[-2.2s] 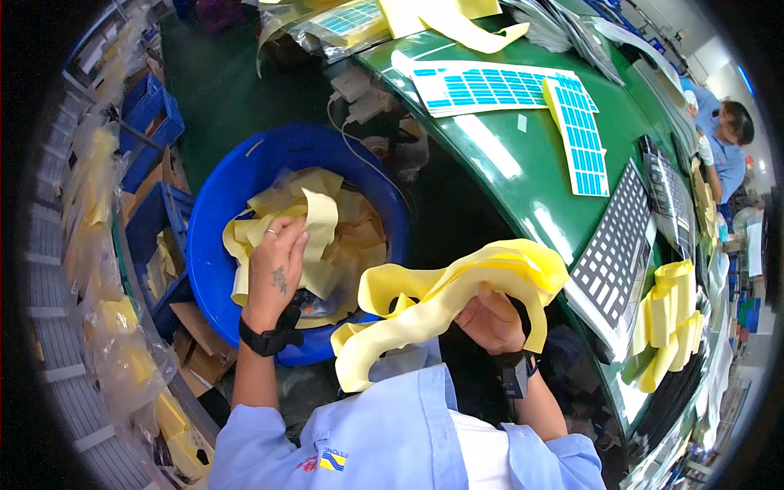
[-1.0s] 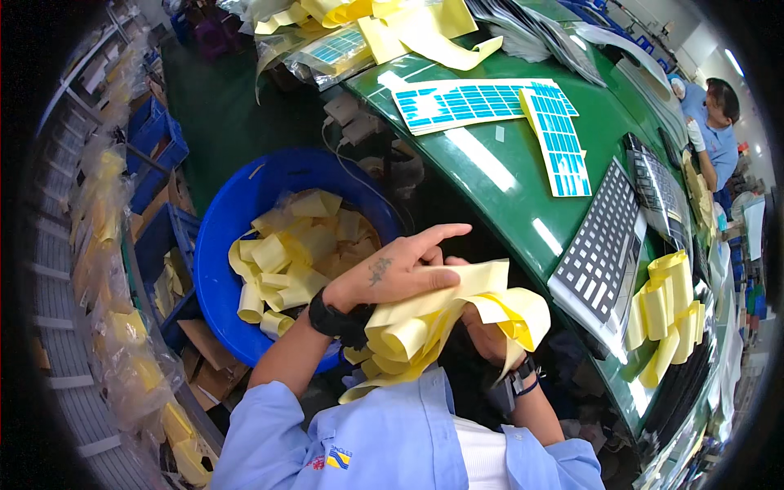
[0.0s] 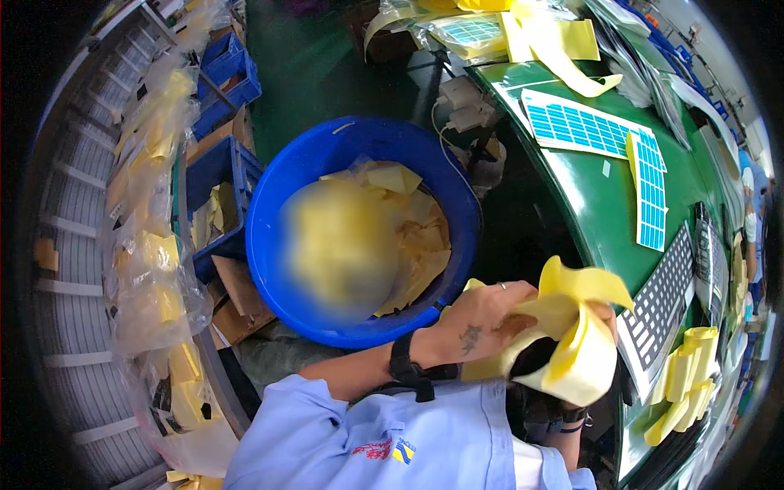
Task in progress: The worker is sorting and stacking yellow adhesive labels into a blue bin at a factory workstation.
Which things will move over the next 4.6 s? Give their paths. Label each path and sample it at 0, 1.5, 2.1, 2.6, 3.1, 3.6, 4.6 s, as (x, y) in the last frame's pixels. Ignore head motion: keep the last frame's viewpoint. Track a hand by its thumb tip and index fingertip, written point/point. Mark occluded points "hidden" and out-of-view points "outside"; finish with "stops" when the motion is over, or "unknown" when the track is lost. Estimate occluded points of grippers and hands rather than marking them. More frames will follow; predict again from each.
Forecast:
bundle of long yellow backing strips: (561, 328) (692, 349) (687, 311) (690, 309) (696, 303) stops
stack of curled yellow backing strips: hidden hidden hidden hidden (396, 213) (460, 257) (511, 280)
left hand: (531, 329)/(538, 294) (504, 352)/(530, 339) (372, 229)/(374, 229) (378, 230)/(366, 230) (384, 232)/(380, 221) (429, 327)/(443, 316) (453, 371)/(463, 372)
right hand: (569, 322)/(578, 306) (709, 347)/(706, 330) (708, 310)/(713, 295) (705, 328)/(720, 306) (551, 415)/(551, 380) (509, 277)/(480, 259) (537, 269)/(515, 252)

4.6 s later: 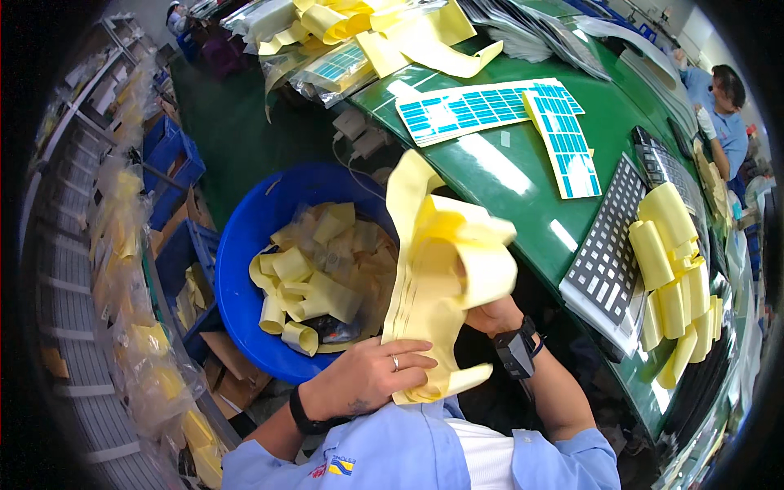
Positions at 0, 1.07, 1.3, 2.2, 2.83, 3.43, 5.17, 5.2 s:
stack of curled yellow backing strips: (439, 282) (461, 305) (460, 300) (461, 307) (457, 308) (418, 308) (616, 185) (616, 186)
left hand: (406, 381)/(416, 380) (415, 291)/(415, 284) (422, 281)/(407, 279) (419, 291)/(412, 277) (406, 285)/(397, 261) (395, 304)/(382, 266) (599, 152)/(601, 141) (604, 168)/(607, 150)
right hand: (465, 263)/(440, 253) (502, 270)/(465, 249) (514, 282)/(480, 268) unknown

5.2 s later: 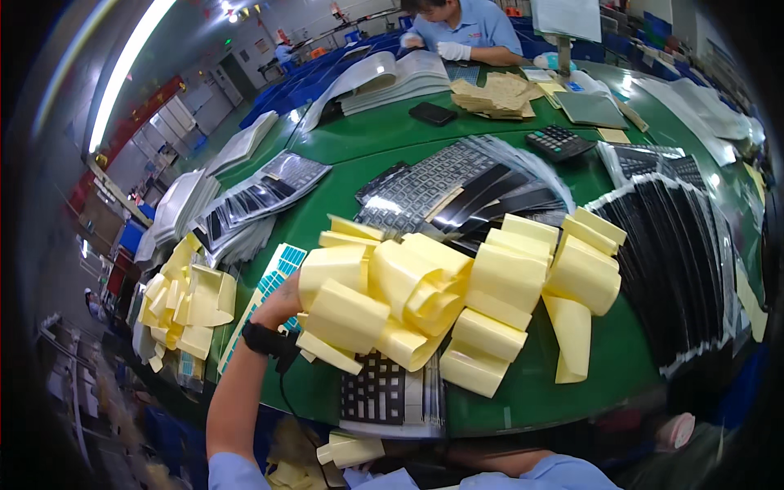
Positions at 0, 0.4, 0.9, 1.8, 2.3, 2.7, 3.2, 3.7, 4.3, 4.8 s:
loose bunch of yellow backing strips: (352, 451) (352, 457) (352, 455) (354, 458) (337, 468) (354, 458) (335, 477) (329, 484) (344, 460) (329, 473)
yellow backing strip: hidden hidden hidden hidden hidden hidden (321, 475) (297, 473) (329, 469) (305, 489)
left hand: (327, 294)/(328, 267) (306, 292)/(321, 273) (281, 291)/(285, 264) (333, 473)/(333, 447) (329, 486)/(321, 463) (355, 486)/(355, 471) (310, 487)/(303, 489) (280, 471)/(280, 469) (301, 449)/(302, 447) (276, 457)/(259, 452)
right hand: (350, 451)/(338, 456) (352, 439)/(338, 441) (340, 415)/(325, 409) (341, 448)/(325, 436) (325, 477)/(308, 461) (335, 429)/(331, 435) (305, 429)/(306, 437) (317, 463)/(317, 466) (324, 433)/(327, 416) (310, 456)/(310, 423)

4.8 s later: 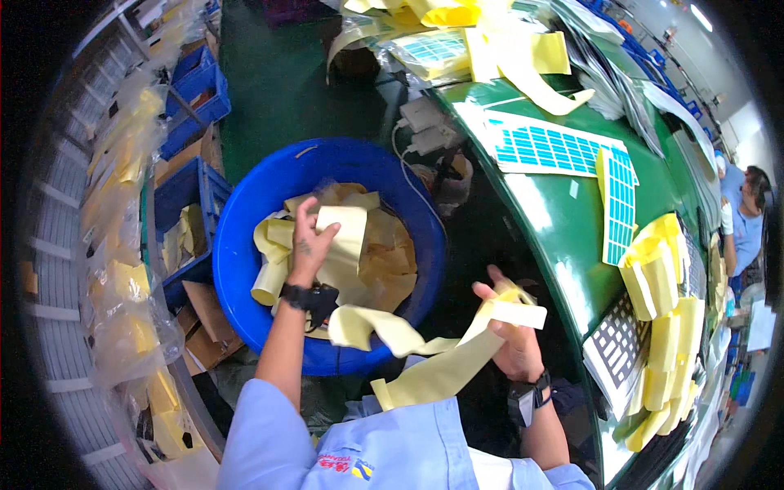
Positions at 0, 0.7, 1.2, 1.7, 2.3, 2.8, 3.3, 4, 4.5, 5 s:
loose bunch of yellow backing strips: (459, 349) (464, 355) (451, 364) (466, 345) (476, 344) (470, 334) (465, 355) (461, 342) (462, 336) (465, 335)
yellow backing strip: (341, 243) (478, 289) (458, 290) (477, 318) hidden hidden hidden hidden hidden hidden
yellow backing strip: hidden (348, 283) (348, 283) (348, 283) (340, 270) (474, 253) (489, 287) (447, 273) (466, 280) hidden
left hand: (336, 227)/(319, 201) (450, 349)/(475, 335) (453, 271)/(441, 263) (467, 310)/(474, 305) (325, 244)/(322, 238) (442, 300)/(476, 274) (461, 312)/(473, 283) (422, 263)/(429, 251) (447, 288)/(455, 290) (367, 231)/(366, 214)
right hand: (493, 325)/(490, 276) (509, 316)/(499, 305) (493, 329)/(478, 325) (500, 309)/(491, 276) (528, 311)/(517, 292) (516, 304)/(500, 284) (499, 322)/(486, 303) (503, 312)/(491, 293) (501, 312)/(492, 292) (515, 307)/(505, 292)

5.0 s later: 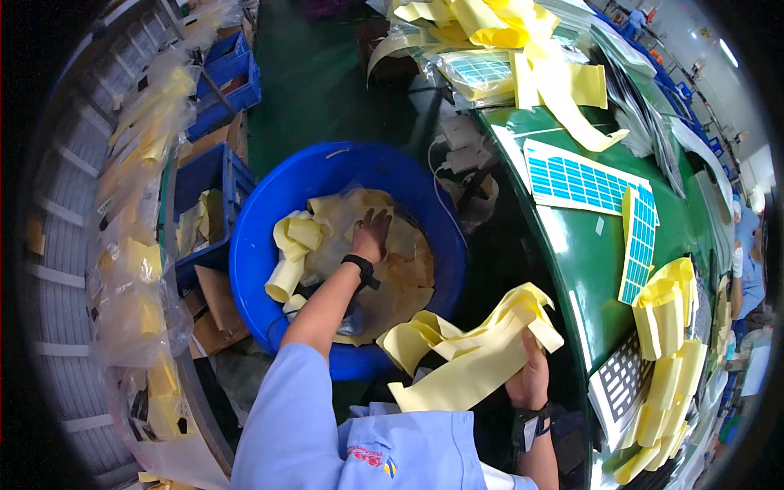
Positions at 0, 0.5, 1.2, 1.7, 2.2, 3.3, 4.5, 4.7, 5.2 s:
loose bunch of yellow backing strips: (475, 355) (472, 355) (469, 356) (480, 361) (494, 360) (471, 383) (470, 381) (471, 379) (465, 374)
yellow backing strip: hidden (349, 253) (451, 323) (457, 345) hidden hidden hidden hidden hidden
rolled yellow backing strip: (284, 278) (284, 278) (284, 278) (284, 278) (284, 278) (357, 279) (392, 254) (403, 242) (403, 242)
creased yellow backing strip: (298, 234) (298, 234) (298, 234) (298, 234) (298, 234) (298, 234) (298, 234) (298, 234) (284, 221)
left hand: (384, 239)/(385, 221) (335, 240)/(341, 232) (455, 303)/(458, 311) (472, 309)/(471, 313) (461, 363)/(466, 343) (336, 283)/(337, 284) (370, 277)/(375, 261) (337, 252)/(341, 237) (274, 214)/(270, 205)
right hand: (527, 332)/(519, 316) (520, 334)/(510, 318) (503, 341)/(492, 317) (521, 337)/(517, 319) (489, 369)/(506, 337) (548, 349)/(537, 343) (534, 352)/(526, 345) (534, 350)/(525, 344) (530, 348)/(520, 340)

